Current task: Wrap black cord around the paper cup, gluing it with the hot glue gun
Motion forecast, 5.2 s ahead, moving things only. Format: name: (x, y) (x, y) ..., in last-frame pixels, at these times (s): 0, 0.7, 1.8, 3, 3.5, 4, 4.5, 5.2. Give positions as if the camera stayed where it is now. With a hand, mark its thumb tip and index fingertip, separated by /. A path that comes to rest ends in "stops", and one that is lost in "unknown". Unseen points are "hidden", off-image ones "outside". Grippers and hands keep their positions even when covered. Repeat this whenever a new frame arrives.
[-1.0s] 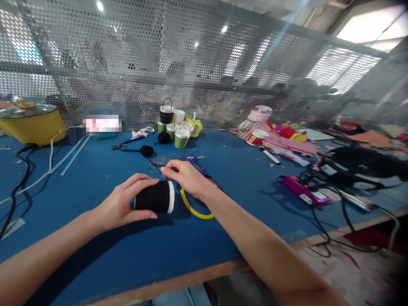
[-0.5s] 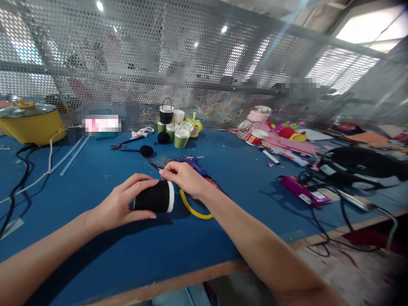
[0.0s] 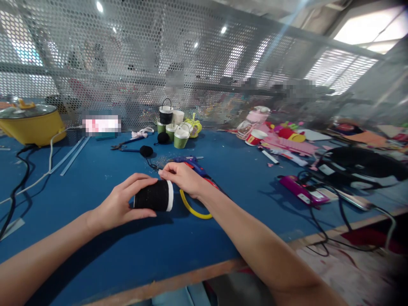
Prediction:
paper cup wrapped in black cord: (154, 196) (152, 191) (152, 193) (151, 194) (148, 187) stops
blue hot glue gun: (193, 165) (193, 165) (193, 165) (188, 160) (188, 159) (190, 172) stops
left hand: (154, 210)/(158, 180) (153, 204)/(156, 179) (154, 206)/(156, 173) (154, 204)/(152, 183) (150, 200)/(150, 179) (148, 192)/(145, 176) (148, 193)/(146, 177) (148, 196)/(147, 177)
right hand: (156, 173)/(164, 178) (169, 162)/(171, 166) (161, 154)/(155, 173) (191, 163)/(192, 158) (182, 172)/(183, 175) (186, 182)/(201, 192) stops

